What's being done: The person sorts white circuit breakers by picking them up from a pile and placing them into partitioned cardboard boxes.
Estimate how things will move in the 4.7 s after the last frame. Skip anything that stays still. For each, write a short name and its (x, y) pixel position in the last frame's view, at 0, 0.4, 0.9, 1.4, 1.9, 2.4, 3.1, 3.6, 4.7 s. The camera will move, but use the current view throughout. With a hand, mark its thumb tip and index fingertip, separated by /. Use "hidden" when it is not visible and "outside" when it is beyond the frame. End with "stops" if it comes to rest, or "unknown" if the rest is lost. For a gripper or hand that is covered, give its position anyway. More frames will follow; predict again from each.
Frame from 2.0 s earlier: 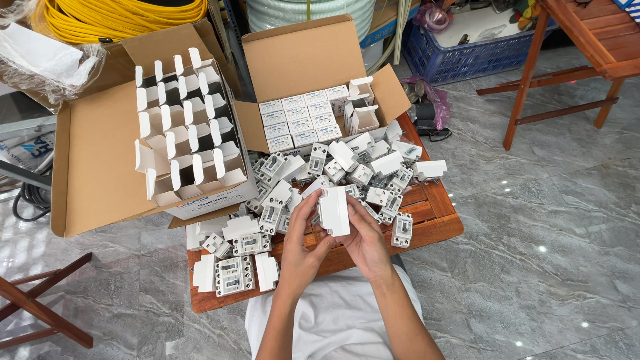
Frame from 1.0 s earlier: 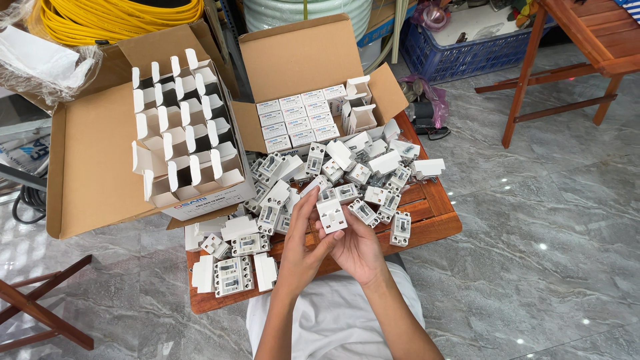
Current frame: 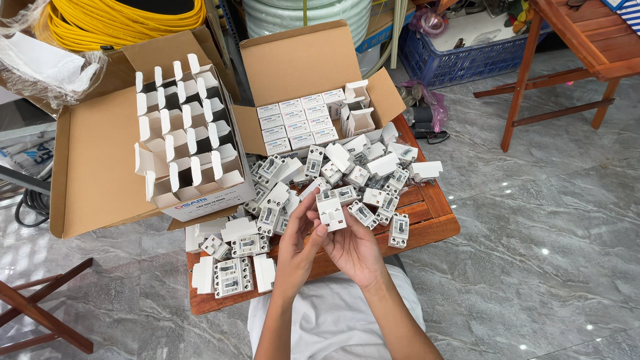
white circuit breaker: (331, 210) (330, 210) (331, 207) (329, 218) (332, 220) (331, 222) (330, 217) (365, 201) (393, 207)
small white cardboard box: (343, 119) (343, 119) (343, 119) (343, 119) (343, 119) (343, 119) (343, 119) (343, 119) (337, 98)
left hand: (326, 227)/(313, 193) (323, 226)/(315, 192) (327, 230)/(318, 199) (331, 240)/(318, 205) (322, 237)/(321, 211) (322, 237)/(322, 213) (326, 234)/(320, 207) (362, 194)/(362, 171) (333, 90)/(330, 85)
right hand: (344, 207)/(326, 203) (345, 211)/(324, 201) (345, 210)/(331, 201) (343, 208)/(335, 203) (343, 208)/(333, 198) (343, 208)/(335, 199) (344, 211)/(334, 201) (371, 201)/(368, 197) (402, 207)/(399, 194)

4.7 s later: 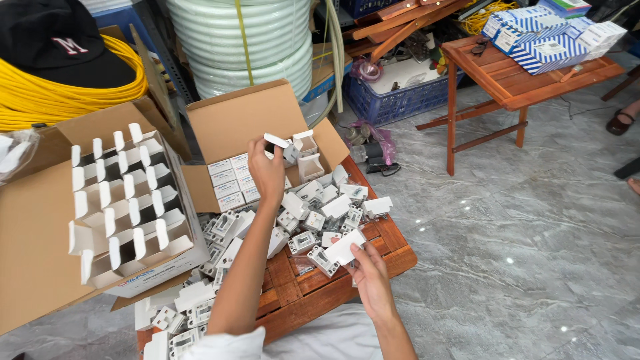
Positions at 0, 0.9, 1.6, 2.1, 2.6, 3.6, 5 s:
white circuit breaker: (345, 248) (283, 281) (279, 286) (282, 290) (285, 295) (286, 295) hidden
small white cardboard box: (281, 150) (282, 299) (280, 297) (282, 291) (288, 295) (289, 295) (283, 299)
small clear plastic bag of screws: hidden hidden hidden hidden (366, 226) (370, 226) (288, 302)
left hand: (277, 144)/(273, 139) (301, 304)/(275, 279) (301, 302)/(273, 275) (303, 302)/(277, 275) (304, 301)/(275, 282) (305, 302)/(276, 282) (286, 302)/(295, 290)
right hand: (353, 247)/(349, 234) (288, 280)/(289, 267) (278, 297)/(283, 274) (283, 300)/(286, 282) (371, 227)/(370, 226) (371, 226)/(369, 227) (296, 297)/(285, 283)

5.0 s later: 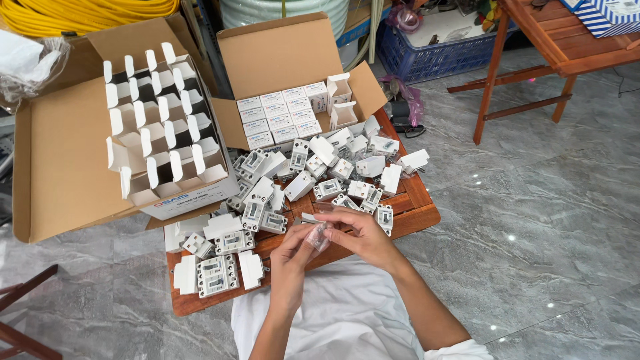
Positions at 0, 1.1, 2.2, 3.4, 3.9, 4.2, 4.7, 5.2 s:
small white cardboard box: (314, 232) (313, 232) (310, 233) (310, 231) (310, 231) (311, 232) (315, 233) (336, 101)
left hand: (315, 236)/(324, 226) (326, 245)/(291, 217) (324, 245)/(298, 228) (323, 246)/(294, 220) (322, 248)/(298, 218) (322, 248)/(298, 218) (312, 246)/(303, 221) (315, 137)/(306, 116)
right hand: (325, 232)/(314, 218) (324, 235)/(325, 233) (314, 238)/(305, 225) (316, 241)/(305, 232) (316, 243)/(308, 237) (316, 245)/(309, 238) (323, 242)/(312, 229) (336, 115)/(342, 87)

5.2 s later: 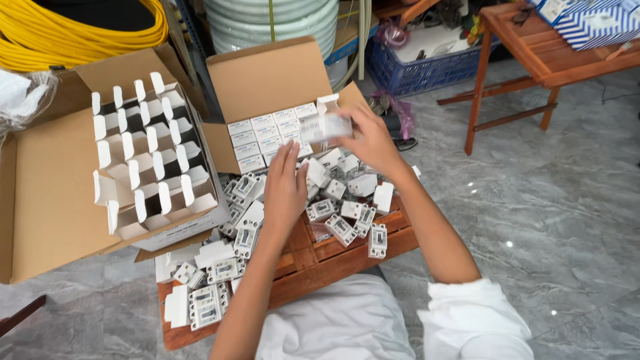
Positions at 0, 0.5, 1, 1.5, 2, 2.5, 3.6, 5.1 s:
small white cardboard box: (326, 128) (314, 111) (313, 121) (311, 117) (315, 126) stops
white circuit breaker: (415, 172) (415, 172) (415, 172) (415, 172) (415, 172) (415, 172) (307, 233) (290, 234)
left hand: (306, 164)/(297, 143) (300, 143)/(292, 131) (302, 142)/(294, 130) (302, 143)/(293, 130) (304, 146)/(296, 132) (310, 152)/(297, 138) (290, 246)/(302, 229) (270, 236)/(282, 217)
right hand: (326, 142)/(332, 114) (315, 117)/(312, 98) (316, 127)/(312, 110) (319, 125)/(313, 117) (334, 106)/(328, 95) (419, 199)/(412, 166) (311, 241)/(300, 209) (299, 258)/(299, 237)

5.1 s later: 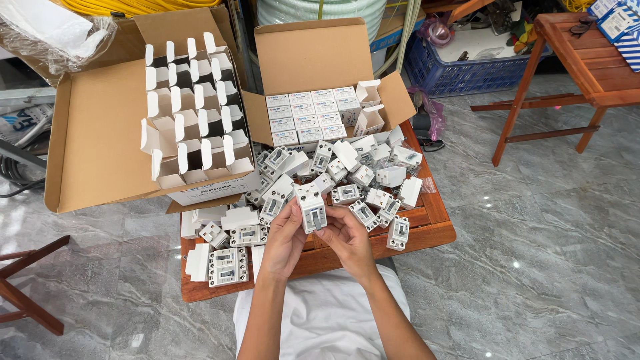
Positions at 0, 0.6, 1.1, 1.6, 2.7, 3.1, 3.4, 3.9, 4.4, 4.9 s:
white circuit breaker: (311, 208) (310, 209) (313, 207) (312, 211) (311, 209) (323, 221) (326, 226) (325, 224) (303, 210) (308, 210)
left hand: (295, 204)/(308, 189) (297, 203)/(313, 188) (298, 201)/(312, 187) (298, 202)/(314, 189) (297, 202)/(317, 197) (307, 214)/(320, 205) (312, 219)/(324, 209) (311, 216)/(322, 206) (290, 206)/(308, 200) (295, 208)/(312, 201)
right hand: (320, 230)/(322, 210) (317, 232)/(323, 210) (319, 227)/(323, 207) (316, 230)/(322, 208) (328, 222)/(323, 210) (325, 232)/(328, 199) (329, 227)/(332, 211) (343, 208)/(334, 207) (323, 224)/(317, 208) (332, 221)/(324, 205)

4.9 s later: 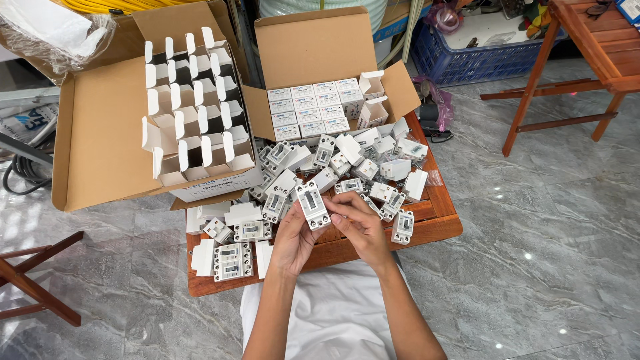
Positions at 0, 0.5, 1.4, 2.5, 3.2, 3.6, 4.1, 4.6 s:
white circuit breaker: (312, 205) (310, 206) (321, 211) (318, 203) (324, 201) (323, 201) (321, 197) (322, 196)
left hand: (298, 203)/(315, 196) (296, 201)/(315, 193) (307, 206)/(316, 196) (305, 204)/(305, 186) (310, 211)/(306, 184) stops
right hand: (334, 216)/(326, 201) (330, 219)/(322, 205) (326, 228)/(323, 207) (336, 212)/(337, 189) (342, 210)/(339, 188) (340, 209)/(337, 187) stops

